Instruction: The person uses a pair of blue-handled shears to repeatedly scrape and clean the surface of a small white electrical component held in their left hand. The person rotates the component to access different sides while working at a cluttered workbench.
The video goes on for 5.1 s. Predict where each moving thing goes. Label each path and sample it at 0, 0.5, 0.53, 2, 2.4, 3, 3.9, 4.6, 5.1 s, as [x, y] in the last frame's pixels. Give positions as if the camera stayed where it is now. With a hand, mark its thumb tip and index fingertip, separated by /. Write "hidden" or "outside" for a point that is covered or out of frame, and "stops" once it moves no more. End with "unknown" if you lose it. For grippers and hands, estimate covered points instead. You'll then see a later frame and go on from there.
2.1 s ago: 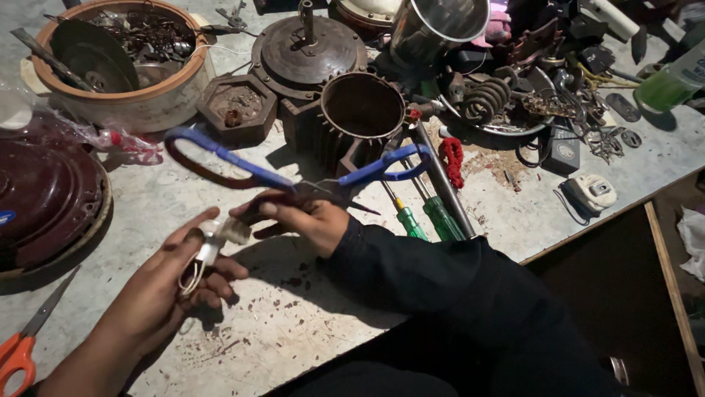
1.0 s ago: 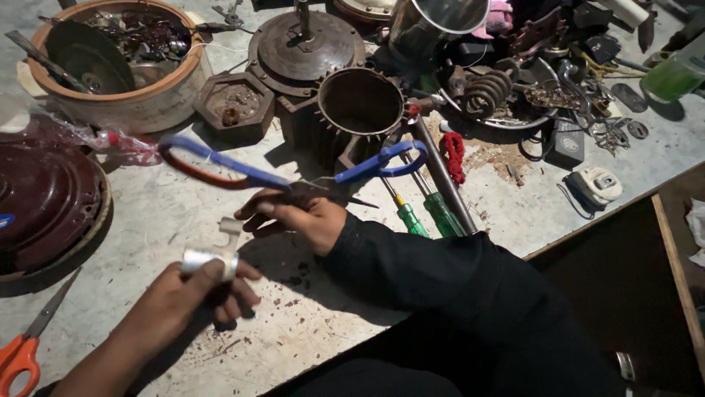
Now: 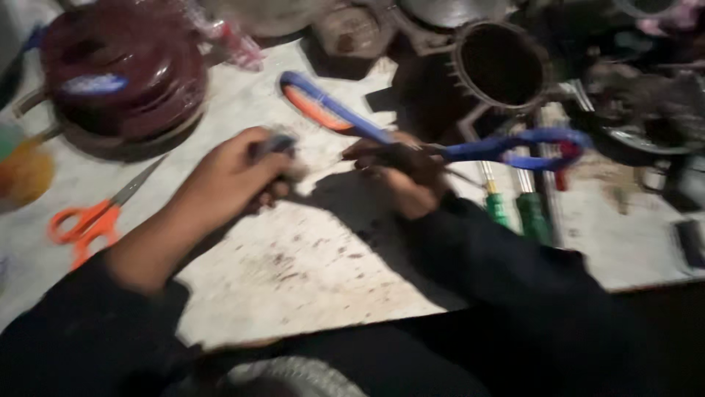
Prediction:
large blue-handled shears: [416, 158] [408, 159] [408, 159] [444, 172] [439, 177] [439, 199] [419, 214] [446, 174] [436, 179]
small white capacitor with wires and terminal block: [281, 154] [253, 140] [253, 140] [291, 179] [292, 184] [289, 181] [285, 180] [294, 179] [295, 186]
left hand: [283, 157]/[284, 155] [279, 161]/[271, 141] [278, 161]/[271, 139] [298, 203]/[302, 170] [299, 210]/[299, 179] [296, 200]/[298, 169] [289, 177]/[301, 167] [303, 197]/[291, 174] [303, 205]/[288, 181]
right hand: [362, 162]/[347, 152] [358, 160]/[339, 159] [358, 161]/[339, 161] [378, 188]/[365, 176] [369, 191]/[354, 182] [366, 201]/[351, 183] [366, 214]/[351, 179] [379, 178]/[364, 170] [366, 184]/[356, 176]

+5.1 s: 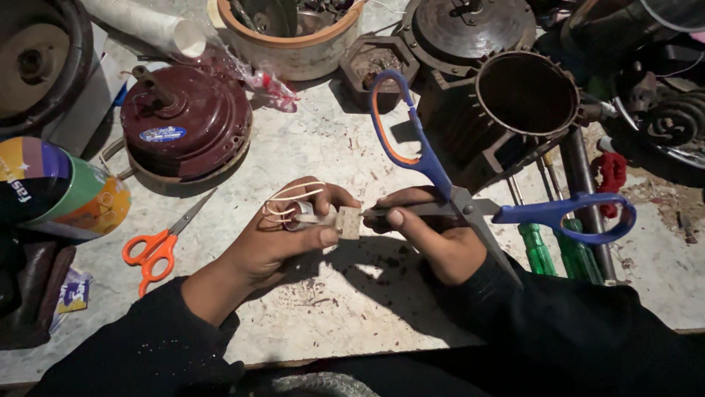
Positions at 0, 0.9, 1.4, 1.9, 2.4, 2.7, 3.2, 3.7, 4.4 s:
large blue-handled shears: [468, 210] [435, 280] [427, 285] [459, 204] [462, 200] [457, 238] [452, 245] [453, 240] [436, 284]
small white capacitor with wires and terminal block: [325, 219] [328, 229] [324, 237] [329, 208] [322, 209] [322, 212] [307, 245] [321, 220] [327, 229]
left hand: [333, 238]/[319, 215] [323, 217]/[354, 208] [334, 209]/[344, 220] [326, 220]/[339, 203] [326, 229]/[331, 202] [329, 219]/[331, 237] [318, 228]/[323, 245] [335, 219]/[329, 245] [336, 223]/[325, 252]
right hand: [396, 216]/[386, 207] [434, 291]/[369, 265] [431, 293]/[362, 271] [394, 230]/[379, 201] [395, 222]/[373, 201] [425, 254]/[380, 225] [419, 258]/[382, 240] [401, 255]/[379, 233] [394, 282]/[368, 256]

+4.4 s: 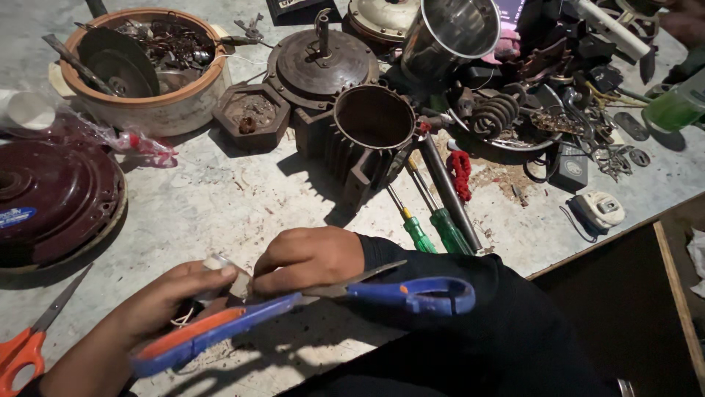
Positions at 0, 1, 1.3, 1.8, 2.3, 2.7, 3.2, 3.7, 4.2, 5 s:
large blue-handled shears: [323, 292] [341, 212] [341, 217] [339, 217] [337, 217] [350, 219] [345, 240] [341, 242] [334, 230] [337, 230]
small white capacitor with wires and terminal block: [224, 276] [203, 249] [213, 251] [214, 253] [214, 250] [223, 248] [225, 261] [230, 263] [232, 260] [260, 292]
left hand: [232, 267]/[227, 299] [223, 259]/[216, 235] [225, 266]/[216, 238] [223, 265]/[218, 239] [225, 264]/[205, 231] [226, 262]/[210, 231] [226, 271]/[221, 243] [234, 271]/[228, 242] [238, 275]/[233, 244] [240, 272]/[265, 263]
right hand: [285, 302]/[255, 286] [282, 233]/[275, 237] [279, 236]/[271, 235] [279, 236]/[268, 239] [280, 236]/[273, 240] [289, 239]/[281, 233] [280, 265]/[271, 254] [280, 269]/[276, 256] [276, 257]/[272, 241] [281, 257]/[273, 237]

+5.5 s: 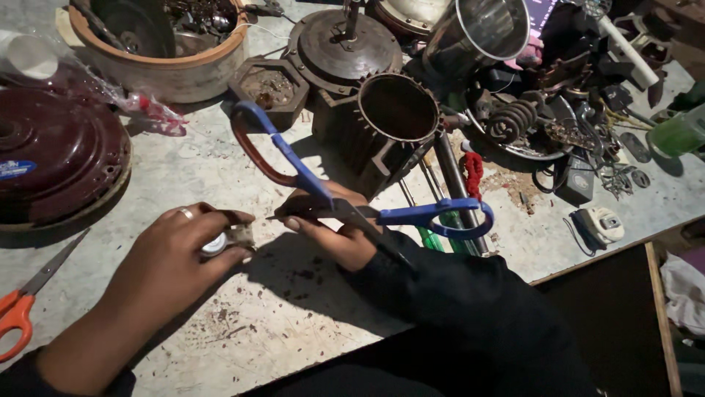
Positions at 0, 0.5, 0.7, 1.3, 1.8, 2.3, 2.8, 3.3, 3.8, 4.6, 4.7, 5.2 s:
large blue-handled shears: [352, 215] [345, 217] [341, 217] [338, 219] [338, 219] [338, 219] [341, 220] [340, 219] [340, 219] [373, 222] [372, 225] [363, 235]
small white capacitor with wires and terminal block: [224, 239] [214, 222] [223, 229] [218, 230] [218, 231] [217, 231] [212, 229] [209, 228] [201, 225] [221, 236] [225, 238] [231, 251]
left hand: [248, 255]/[243, 221] [237, 234]/[226, 194] [233, 244]/[236, 215] [228, 242]/[232, 210] [236, 240]/[235, 217] [231, 244]/[233, 217] [227, 239]/[230, 213] [231, 239]/[221, 214] [235, 238]/[221, 205] [236, 256]/[236, 218] [238, 260]/[239, 222] [245, 275]/[241, 241]
right hand: [292, 227]/[291, 212] [287, 228]/[285, 218] [287, 230]/[282, 218] [284, 234]/[284, 222] [283, 235]/[281, 220] [285, 234]/[279, 221] [284, 235]/[282, 223] [285, 233]/[285, 224] [283, 232]/[280, 221] [302, 237]/[293, 221] [303, 243]/[294, 225] [296, 257]/[298, 213]

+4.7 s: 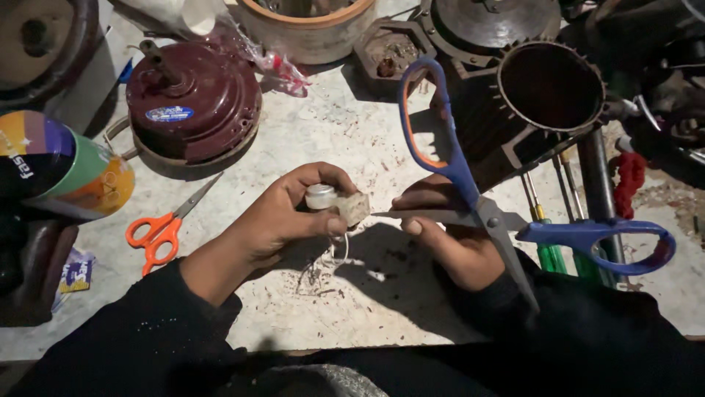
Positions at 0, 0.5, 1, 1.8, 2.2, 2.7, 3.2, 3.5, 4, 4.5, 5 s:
large blue-handled shears: [492, 222] [478, 229] [470, 220] [483, 266] [494, 277] [486, 287] [453, 257] [453, 249] [446, 226] [453, 199] [458, 197]
small white capacitor with wires and terminal block: [334, 203] [338, 216] [339, 214] [314, 258] [340, 306] [344, 320] [343, 320] [344, 307] [345, 294] [348, 257] [350, 247]
left hand: [343, 227]/[349, 189] [346, 243]/[348, 209] [353, 239]/[347, 212] [340, 250]/[344, 239] [341, 289]/[361, 285] [345, 283]/[367, 293] [353, 281]/[374, 292] [350, 267]/[370, 277] [350, 248]/[366, 265] [352, 229]/[366, 229] [352, 223]/[365, 214]
right hand: [409, 224]/[403, 203] [398, 237]/[408, 190] [393, 225]/[395, 214] [421, 273]/[396, 247] [433, 298]/[407, 284] [429, 318]/[408, 308] [398, 303]/[387, 279] [395, 292]/[393, 268] [385, 270]/[373, 236] [391, 230]/[383, 218] [401, 211]/[386, 201]

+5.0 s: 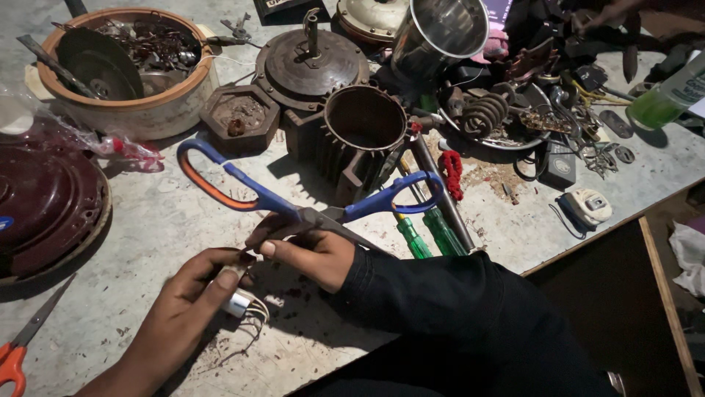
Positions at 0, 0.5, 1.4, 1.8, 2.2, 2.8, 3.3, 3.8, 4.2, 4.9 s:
large blue-handled shears: [315, 218] [321, 219] [321, 217] [321, 218] [327, 217] [324, 220] [333, 229] [335, 244] [319, 256] [324, 253]
small white capacitor with wires and terminal block: [237, 299] [234, 287] [231, 282] [228, 283] [216, 271] [218, 273] [220, 268] [232, 266] [219, 279] [252, 355]
left hand: [231, 275]/[245, 262] [232, 276]/[244, 253] [241, 287]/[248, 255] [242, 289]/[247, 253] [244, 284]/[232, 241] [241, 289]/[234, 245] [232, 285]/[232, 242] [232, 282]/[235, 247] [225, 295]/[229, 265] [239, 329]/[268, 334]
right hand: [269, 247]/[255, 243] [264, 248]/[255, 244] [267, 250]/[260, 247] [267, 249]/[262, 244] [270, 252]/[266, 246] [266, 256]/[258, 244] [275, 258]/[266, 248] [274, 274]/[265, 258] [262, 281]/[249, 264] [286, 298]/[269, 287]

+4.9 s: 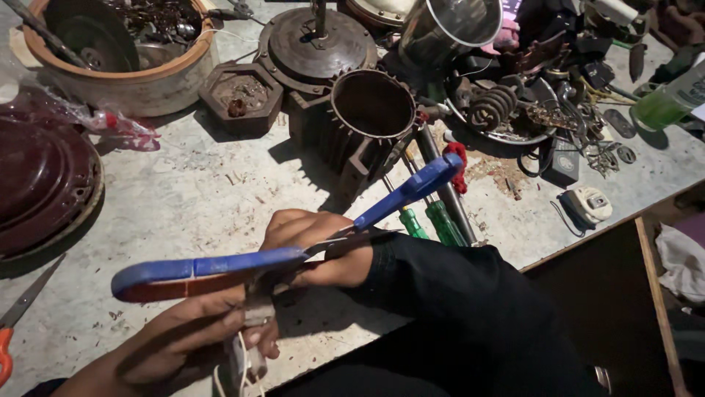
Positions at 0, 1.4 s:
large blue-handled shears: [328, 243] [281, 205]
small white capacitor with wires and terminal block: [251, 342] [242, 317]
left hand: [239, 316]/[267, 321] [231, 284]/[260, 292]
right hand: [288, 287]/[272, 275] [260, 267]/[246, 261]

